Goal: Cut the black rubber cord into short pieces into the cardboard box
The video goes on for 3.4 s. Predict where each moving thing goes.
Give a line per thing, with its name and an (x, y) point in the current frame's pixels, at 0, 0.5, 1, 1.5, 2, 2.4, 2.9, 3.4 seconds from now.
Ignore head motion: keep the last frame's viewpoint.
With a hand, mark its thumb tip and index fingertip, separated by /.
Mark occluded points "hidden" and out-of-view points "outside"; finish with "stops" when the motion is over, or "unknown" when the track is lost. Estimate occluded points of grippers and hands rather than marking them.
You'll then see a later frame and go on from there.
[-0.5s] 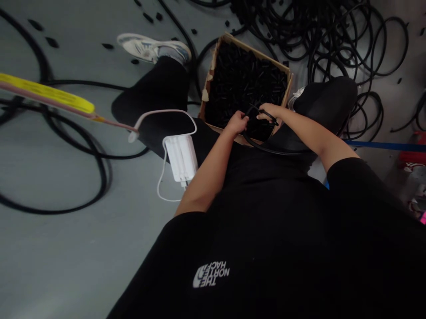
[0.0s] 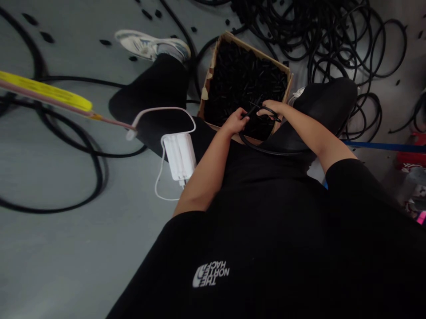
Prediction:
left hand: (249, 121)/(248, 116) (252, 122)/(249, 115) (250, 115)/(249, 114) (249, 113)/(249, 113) (249, 105)/(248, 106) (251, 106)/(250, 109) (252, 100)/(248, 110) (254, 101)/(248, 112)
right hand: (258, 116)/(262, 117) (257, 120)/(262, 118) (259, 118)/(258, 113) (259, 117)/(258, 112) (252, 116)/(257, 109) (255, 117)/(255, 110) (258, 119)/(255, 114) (258, 116)/(258, 115)

